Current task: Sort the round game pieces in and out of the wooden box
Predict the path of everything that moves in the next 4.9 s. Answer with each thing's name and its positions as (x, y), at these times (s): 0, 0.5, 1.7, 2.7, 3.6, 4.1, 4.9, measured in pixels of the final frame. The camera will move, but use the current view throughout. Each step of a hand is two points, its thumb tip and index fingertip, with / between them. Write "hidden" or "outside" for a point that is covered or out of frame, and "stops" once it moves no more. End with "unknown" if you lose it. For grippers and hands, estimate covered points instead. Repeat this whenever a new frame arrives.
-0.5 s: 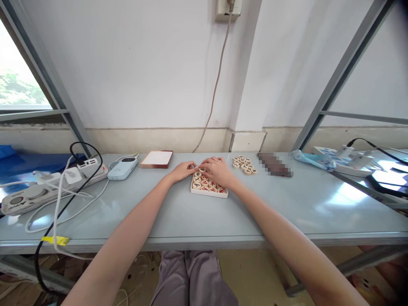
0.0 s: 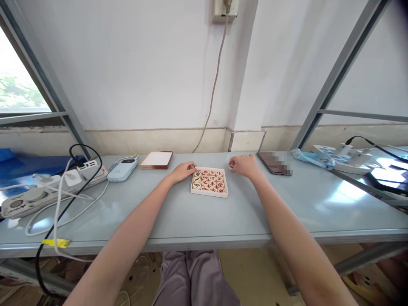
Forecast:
right hand: (232, 167)/(231, 166) (210, 175)/(202, 171) (201, 174)/(200, 171) (238, 163)/(240, 161) (253, 159)/(256, 159) (234, 160)/(232, 156) (200, 183)/(196, 178)

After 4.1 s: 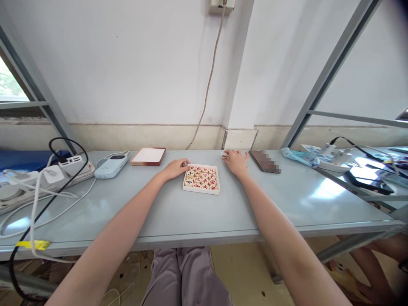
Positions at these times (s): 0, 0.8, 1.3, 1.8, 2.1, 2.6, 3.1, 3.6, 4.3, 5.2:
round game piece with black character: (189, 178) (191, 175) (220, 158) hidden hidden hidden hidden hidden hidden hidden
round game piece with black character: (188, 183) (188, 183) (188, 183) (188, 183) (191, 181) (229, 156) hidden hidden hidden hidden
round game piece with red character: hidden hidden hidden hidden hidden hidden (212, 170) (212, 170) (209, 165) (214, 159)
right hand: (227, 157)/(225, 154) (193, 180)/(189, 175) (220, 160)/(220, 157) (208, 166)/(203, 164) (194, 188)/(188, 182) (220, 160)/(223, 159) (226, 162)/(224, 160) (208, 168)/(208, 169) (208, 165)/(209, 163) (216, 161)/(215, 161)

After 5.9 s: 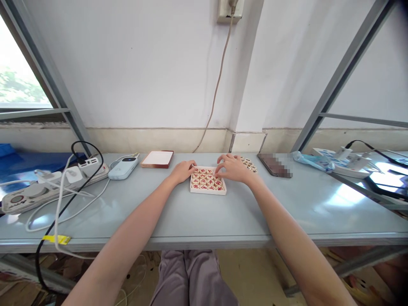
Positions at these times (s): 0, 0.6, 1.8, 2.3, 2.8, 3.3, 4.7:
round game piece with red character: (218, 176) (223, 166) (225, 161) hidden hidden hidden hidden
round game piece with red character: hidden hidden (218, 183) (218, 181) (218, 180) (224, 167) hidden
right hand: (214, 173)/(216, 174) (221, 166)/(224, 167) (225, 160)/(224, 163) (218, 187)/(215, 183) (218, 183)/(216, 178) (224, 167)/(223, 167) (220, 185)/(218, 182)

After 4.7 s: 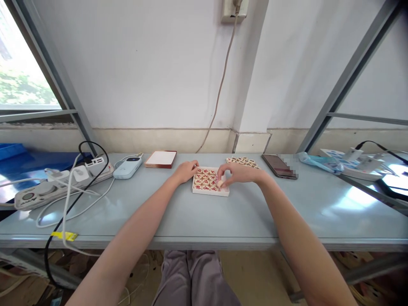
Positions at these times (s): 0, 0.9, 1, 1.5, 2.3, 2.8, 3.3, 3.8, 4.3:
round game piece with red character: (220, 183) (234, 170) (235, 171) (235, 169) (236, 169) hidden hidden hidden hidden
round game piece with red character: hidden hidden hidden hidden (213, 173) (213, 173) (225, 161) (222, 161) hidden
right hand: (224, 186)/(221, 182) (232, 172)/(239, 172) (232, 172)/(240, 172) (232, 168)/(238, 171) (238, 169)/(234, 171) (215, 174)/(212, 172) (225, 160)/(227, 160) (224, 167)/(222, 163) (224, 163)/(224, 160)

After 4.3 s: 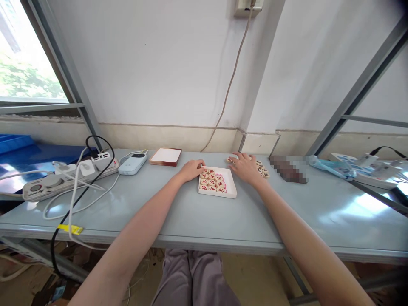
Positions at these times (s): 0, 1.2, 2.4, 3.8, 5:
round game piece with red character: hidden (222, 189) (222, 189) (221, 184) (238, 172)
right hand: (230, 163)/(229, 160) (233, 164)/(229, 164) (225, 183)/(218, 178) (227, 187)/(217, 182) (238, 174)/(238, 169)

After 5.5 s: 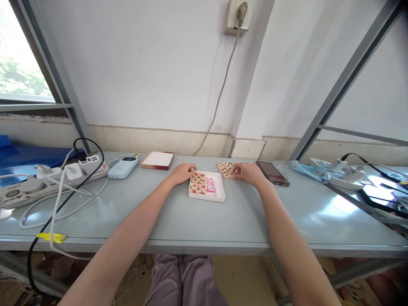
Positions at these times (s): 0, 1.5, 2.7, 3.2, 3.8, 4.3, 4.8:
shallow pale wooden game box: (207, 185) (207, 185) (201, 194) stops
round game piece with red character: hidden (202, 176) (202, 180) (205, 180) (211, 168) (214, 164) hidden
right hand: (234, 177)/(235, 173) (224, 175)/(229, 177) (207, 184)/(202, 179) (207, 181)/(207, 177) (213, 171)/(212, 170) (214, 169)/(213, 164) (214, 167)/(212, 164)

